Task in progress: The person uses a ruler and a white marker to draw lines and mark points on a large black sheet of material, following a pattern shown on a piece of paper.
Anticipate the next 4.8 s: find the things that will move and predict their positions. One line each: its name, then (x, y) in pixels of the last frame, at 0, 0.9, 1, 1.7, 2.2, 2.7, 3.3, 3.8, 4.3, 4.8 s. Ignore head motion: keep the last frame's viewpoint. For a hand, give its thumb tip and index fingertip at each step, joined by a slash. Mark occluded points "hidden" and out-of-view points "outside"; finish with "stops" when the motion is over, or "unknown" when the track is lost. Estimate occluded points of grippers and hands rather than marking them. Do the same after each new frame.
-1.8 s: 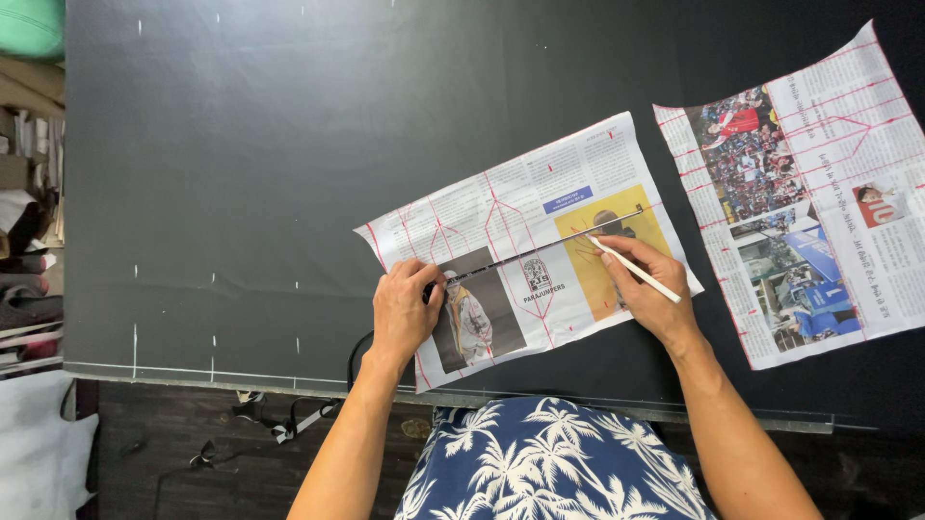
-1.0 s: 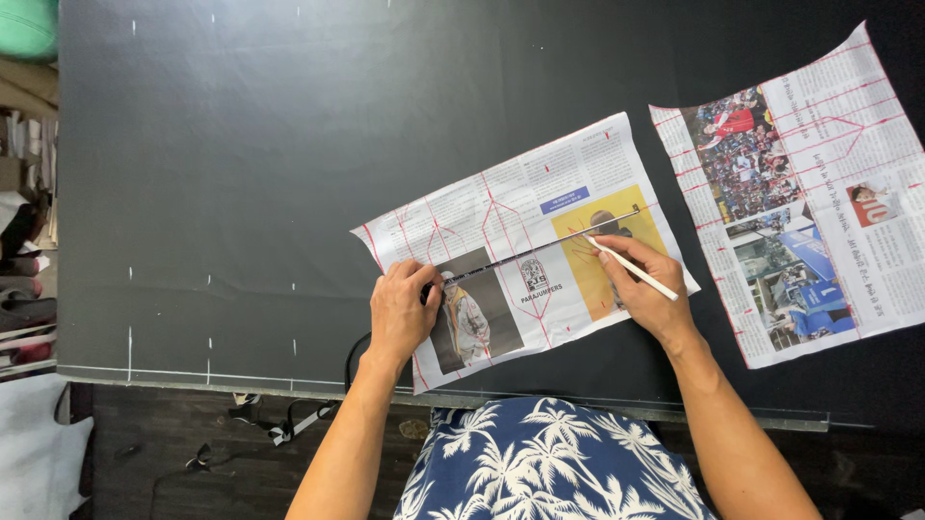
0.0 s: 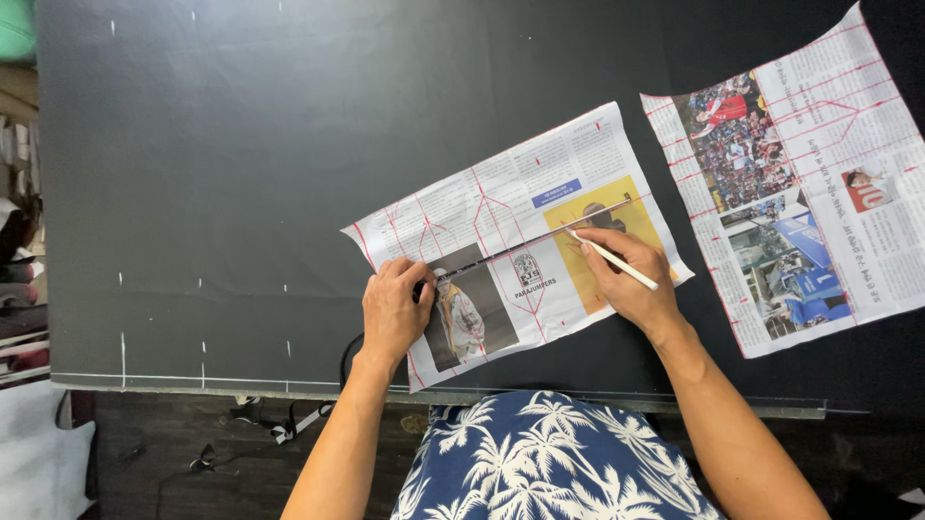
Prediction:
black tape measure: (496, 256) (498, 255) (497, 254) (493, 247) (496, 246) (500, 245) (497, 241) (530, 232) (548, 217) (550, 219)
white marker pen: (614, 260) (621, 257) (617, 256) (653, 236) (683, 226) (683, 224) (677, 215) (693, 274) stops
left hand: (429, 286)/(428, 280) (431, 284)/(430, 280) (430, 283)/(428, 280) (426, 277)/(425, 272) (432, 273)/(429, 269) (432, 276)/(431, 272) (431, 271)/(428, 267) (466, 260)/(463, 256) (479, 249)/(477, 246) (480, 251)/(477, 247)
right hand: (585, 250)/(582, 232) (588, 246)/(586, 233) (587, 244)/(584, 233) (621, 225)/(615, 209) (654, 213)/(651, 195) (654, 210)/(651, 195) (651, 202)/(647, 189) (667, 255)/(673, 232) stops

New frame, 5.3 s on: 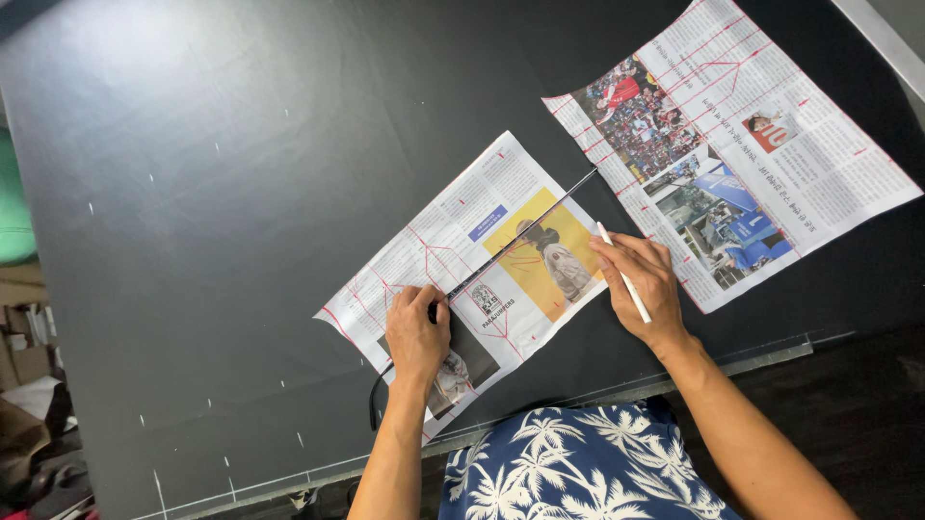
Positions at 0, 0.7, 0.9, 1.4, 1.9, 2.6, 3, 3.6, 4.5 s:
black tape measure: (494, 259) (499, 253) (497, 253) (462, 288) (377, 448) (385, 440) (374, 423) (380, 377) (592, 156)
white marker pen: (624, 274) (625, 270) (625, 269) (551, 300) (522, 236) (399, 408) (400, 415) (562, 240) (626, 266)
newspaper pattern with yellow ad: (471, 280) (471, 280) (475, 275) (473, 279) (504, 191) stops
left hand: (442, 302)/(440, 301) (443, 299)/(443, 296) (444, 298)/(444, 295) (430, 348)/(422, 351) (388, 519)/outside (393, 484)/(392, 490) (381, 443)/(379, 453) (372, 397)/(367, 404) (563, 168)/(558, 165)
right hand: (601, 261)/(596, 243) (601, 258)/(595, 241) (603, 256)/(596, 239) (526, 295)/(514, 276) (499, 238)/(492, 222) (395, 412)/(367, 417) (400, 416)/(367, 426) (546, 237)/(535, 211) (611, 255)/(607, 230)

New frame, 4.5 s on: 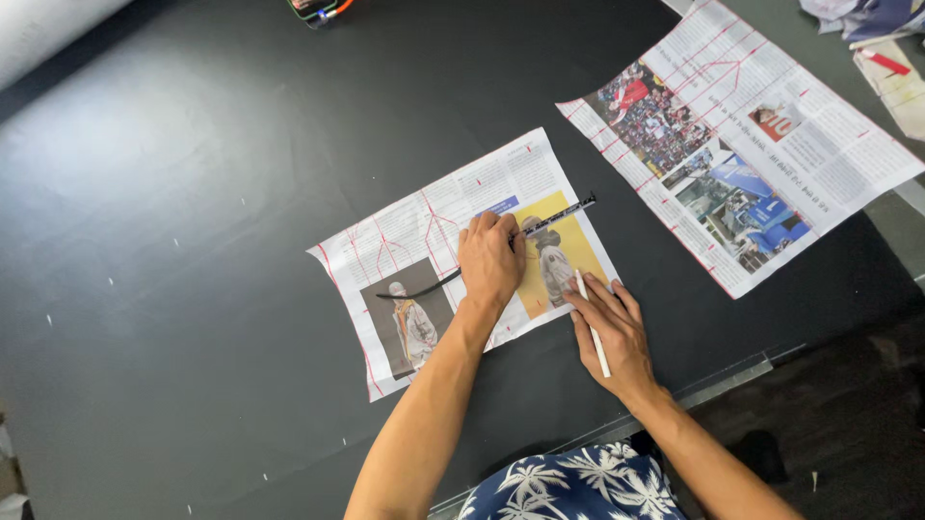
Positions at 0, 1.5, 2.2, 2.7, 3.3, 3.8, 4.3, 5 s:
black tape measure: (545, 222) (567, 209) (498, 259) outside (385, 502) (385, 500) (383, 500) (420, 365)
white marker pen: (593, 324) (594, 322) (602, 317) (503, 345) (384, 437) (381, 437) (380, 437) (594, 319)
left hand: (520, 236)/(515, 234) (541, 219)/(535, 216) (488, 274)/(474, 278) outside outside (392, 519)/outside (390, 517)/outside (415, 388)/(403, 397)
right hand: (577, 314)/(569, 292) (578, 312)/(569, 292) (584, 310)/(577, 290) (473, 339)/(457, 326) (370, 458)/(365, 455) (366, 460)/(363, 453) (368, 459)/(363, 454) (570, 308)/(560, 296)

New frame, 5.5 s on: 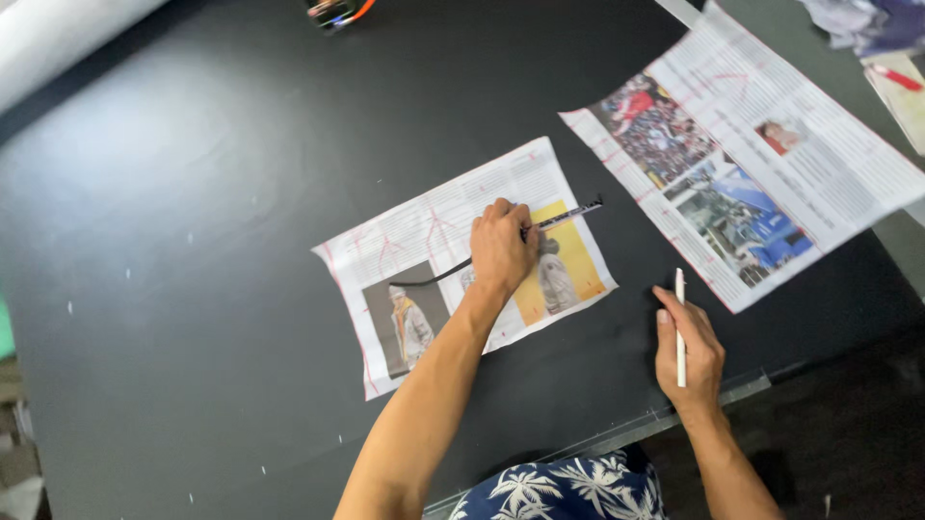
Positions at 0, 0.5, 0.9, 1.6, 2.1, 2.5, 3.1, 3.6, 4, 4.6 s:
black tape measure: (555, 220) (566, 219) (568, 218) (565, 221) (348, 439) (369, 505) stops
white marker pen: (679, 328) (678, 330) (678, 330) (678, 328) (627, 332) (435, 388) (365, 448) stops
left hand: (535, 229)/(528, 227) (546, 229)/(537, 229) (546, 228)/(537, 226) (548, 233)/(534, 234) (343, 457)/(335, 475) outside stops
right hand: (663, 311)/(663, 288) (660, 313)/(659, 292) (660, 314)/(657, 295) (662, 312)/(657, 292) (607, 316)/(600, 304) (413, 394)/(397, 385) (351, 468)/(344, 466) (358, 463)/(350, 460) stops

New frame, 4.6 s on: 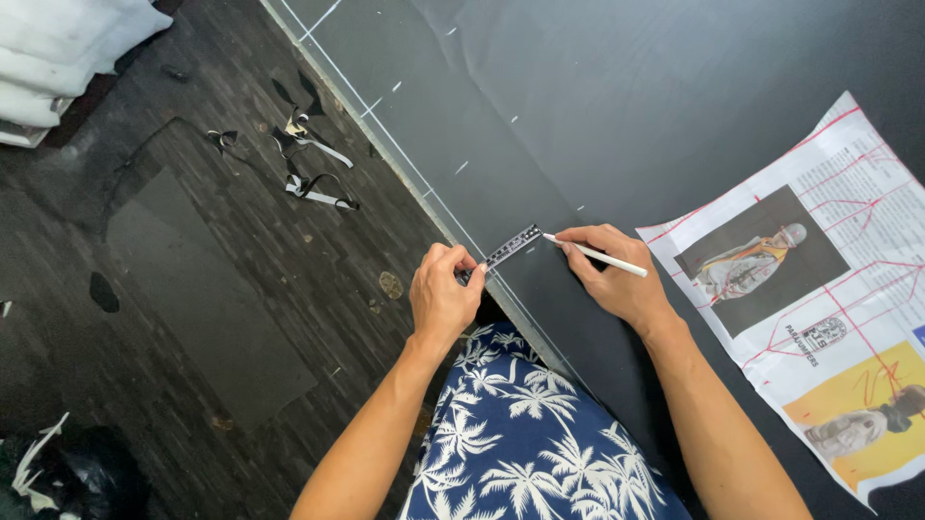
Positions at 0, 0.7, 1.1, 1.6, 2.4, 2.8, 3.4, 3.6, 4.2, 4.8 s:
white marker pen: (596, 254) (595, 258) (599, 253) (601, 253) (642, 297) (641, 311) (597, 258) (598, 258) (601, 262) (590, 262)
right hand: (567, 248)/(561, 235) (568, 251)/(562, 238) (567, 249)/(562, 238) (569, 249)/(563, 240) (612, 282)/(606, 261) (615, 294)/(608, 272) (571, 249)/(567, 232) (575, 249)/(572, 232) (573, 250)/(567, 234) (562, 254)/(556, 239)

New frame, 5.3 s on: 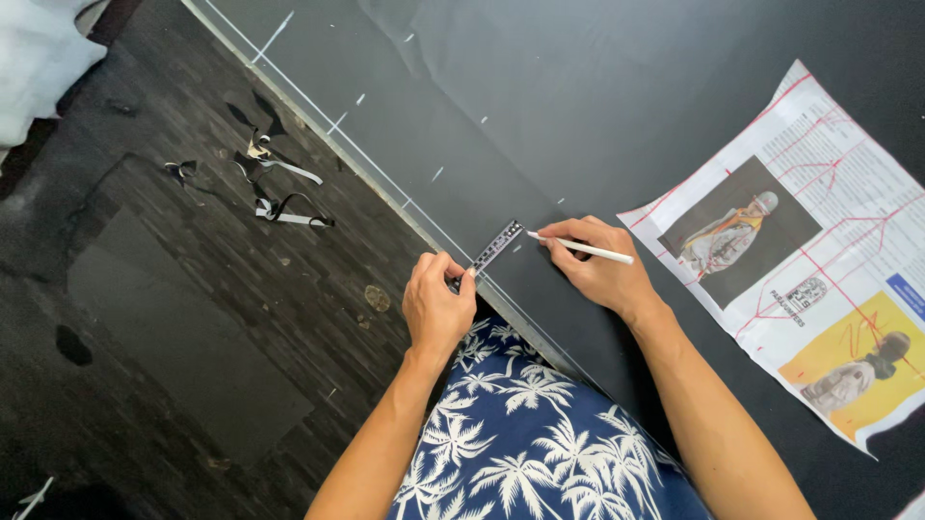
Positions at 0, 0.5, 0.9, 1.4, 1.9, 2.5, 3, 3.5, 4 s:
black tape measure: (488, 253) (489, 252) (298, 86) outside stops
white marker pen: (580, 247) (579, 243) (562, 167) outside outside outside outside stops
left hand: (473, 272)/(457, 280) (472, 268)/(456, 275) (286, 102)/(272, 116) outside stops
right hand: (547, 242)/(541, 233) (549, 236)/(543, 223) (523, 156)/(520, 143) outside outside outside outside outside outside

